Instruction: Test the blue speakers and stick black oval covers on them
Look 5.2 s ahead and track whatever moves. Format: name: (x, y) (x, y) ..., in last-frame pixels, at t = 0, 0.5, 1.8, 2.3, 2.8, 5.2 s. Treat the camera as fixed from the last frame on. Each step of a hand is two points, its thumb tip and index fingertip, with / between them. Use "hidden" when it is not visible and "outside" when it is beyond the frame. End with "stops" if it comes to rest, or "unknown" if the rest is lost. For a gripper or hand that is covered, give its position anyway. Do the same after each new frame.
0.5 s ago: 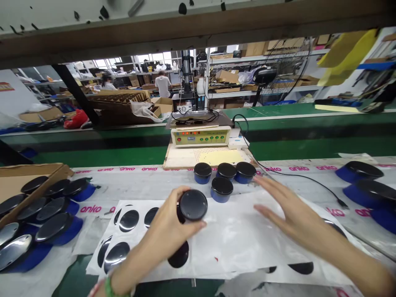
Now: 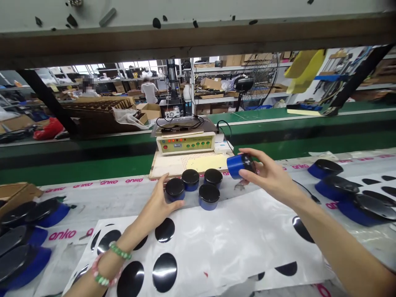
blue speaker with black top: (174, 191) (175, 189) (177, 253) (176, 261) (176, 268) (140, 195)
blue speaker with black top: (241, 165) (294, 230) (219, 154) stops
black oval cover: (165, 271) (165, 271) hidden hidden hidden (273, 188)
left hand: (182, 198)/(168, 173) (186, 212)/(180, 186) (169, 267)/(170, 221) unknown
right hand: (237, 169)/(236, 152) (297, 234)/(271, 201) (184, 263)/(174, 217) unknown

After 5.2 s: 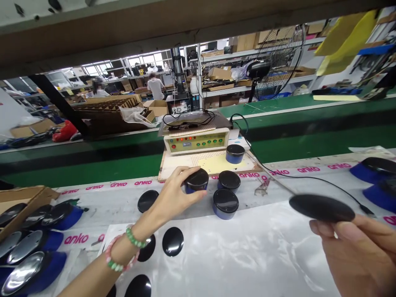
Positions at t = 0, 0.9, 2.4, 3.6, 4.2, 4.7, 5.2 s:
blue speaker with black top: (225, 204) (225, 204) (173, 193) (212, 284) (213, 285) (217, 286) (220, 286)
blue speaker with black top: (196, 181) (237, 255) (203, 169) stops
black oval cover: (322, 208) (258, 192) (211, 146) (243, 221) (238, 216) (231, 221) (224, 225)
left hand: (205, 191)/(201, 169) (235, 275)/(231, 222) (179, 201)/(171, 185) (210, 269)/(216, 266) (138, 217)/(128, 211) (164, 242)/(170, 254) outside/(197, 241)
right hand: (332, 230)/(333, 212) (230, 247)/(254, 212) (214, 183)/(212, 154) outside/(242, 237) outside/(239, 229) unknown

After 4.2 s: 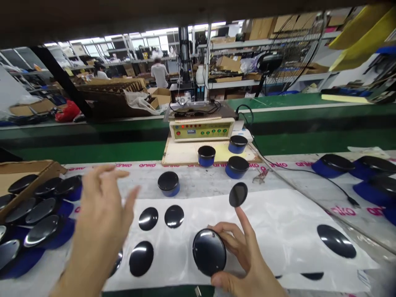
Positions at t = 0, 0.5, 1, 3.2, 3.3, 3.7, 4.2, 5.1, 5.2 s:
blue speaker with black top: (209, 252) (209, 251) (208, 251) (208, 246) hidden hidden hidden (122, 141) (122, 141)
blue speaker with black top: (168, 183) (168, 183) (168, 183) (168, 183) (168, 183) (168, 183) (168, 183) (180, 184) (180, 184)
blue speaker with black top: (236, 167) (236, 167) (236, 167) (236, 167) (236, 167) (234, 165) (215, 184) (199, 181) (199, 181)
black oval cover: (238, 195) (231, 198) (225, 201) (209, 242) hidden hidden hidden hidden hidden
left hand: (149, 187)/(138, 183) (169, 212)/(174, 223) (221, 277)/(198, 216) (213, 259)/(225, 237) unknown

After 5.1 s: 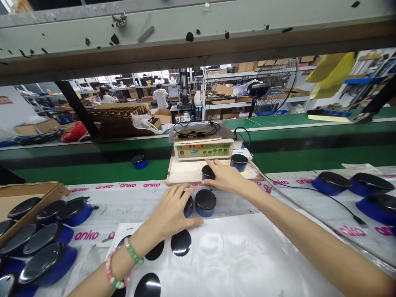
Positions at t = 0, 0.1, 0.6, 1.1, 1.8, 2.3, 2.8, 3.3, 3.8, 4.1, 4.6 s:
blue speaker with black top: (187, 205) (187, 205) (187, 204) (186, 204) (182, 205) (182, 205) (216, 270) stops
blue speaker with black top: (209, 172) (212, 171) (234, 190) (245, 193) stops
black oval cover: (181, 243) (181, 243) (181, 243) (181, 243) (156, 246) (257, 247) (270, 261) (235, 260) (221, 270) stops
left hand: (200, 220)/(197, 188) (213, 222)/(204, 186) (213, 214)/(204, 194) (200, 214)/(193, 185) (160, 262)/(156, 234) (172, 228)/(166, 204) (216, 293)/(206, 244) outside/(199, 236) (227, 296)/(200, 235) (226, 294)/(201, 235) (227, 289)/(202, 237)
right hand: (203, 178)/(204, 163) (209, 178)/(207, 162) (245, 207)/(241, 175) (246, 203)/(236, 185) (177, 256)/(169, 269) (268, 251)/(270, 245) (284, 262)/(287, 264) (245, 248)/(250, 267) (229, 254)/(236, 274) (228, 254)/(237, 274) (228, 255)/(238, 276)

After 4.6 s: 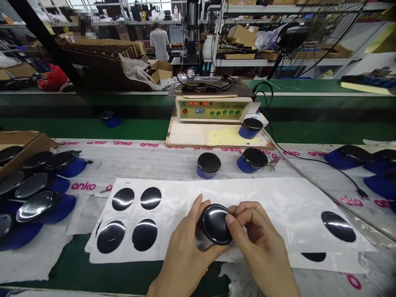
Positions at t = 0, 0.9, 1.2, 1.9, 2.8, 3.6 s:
blue speaker with black top: (214, 227) (148, 114) (146, 112) (141, 109) stops
blue speaker with black top: (252, 160) (255, 158) (288, 192) (242, 164) (252, 133) (248, 134)
blue speaker with black top: (209, 165) (209, 165) (209, 165) (201, 160) (182, 157) (182, 157)
blue speaker with black top: (250, 128) (250, 128) (250, 128) (249, 129) (322, 193) (235, 220)
left hand: (222, 239)/(202, 196) (157, 120)/(157, 111) (153, 120)/(148, 110) (207, 165)/(212, 147) (261, 134)/(258, 123) (227, 245)/(219, 194)
right hand: (230, 214)/(237, 232) (251, 156)/(243, 145) (326, 188)/(292, 165) (245, 124)/(244, 116) outside/(372, 171) (250, 238)/(238, 202)

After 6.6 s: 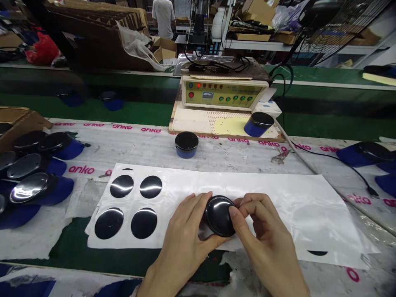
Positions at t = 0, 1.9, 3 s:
blue speaker with black top: (259, 124) (259, 124) (189, 189)
blue speaker with black top: (218, 217) (142, 108) (142, 108)
left hand: (227, 231)/(214, 194) (194, 121)/(190, 120) (189, 238)/(130, 184)
right hand: (234, 208)/(238, 221) (275, 198)/(270, 175) (164, 226)/(148, 179)

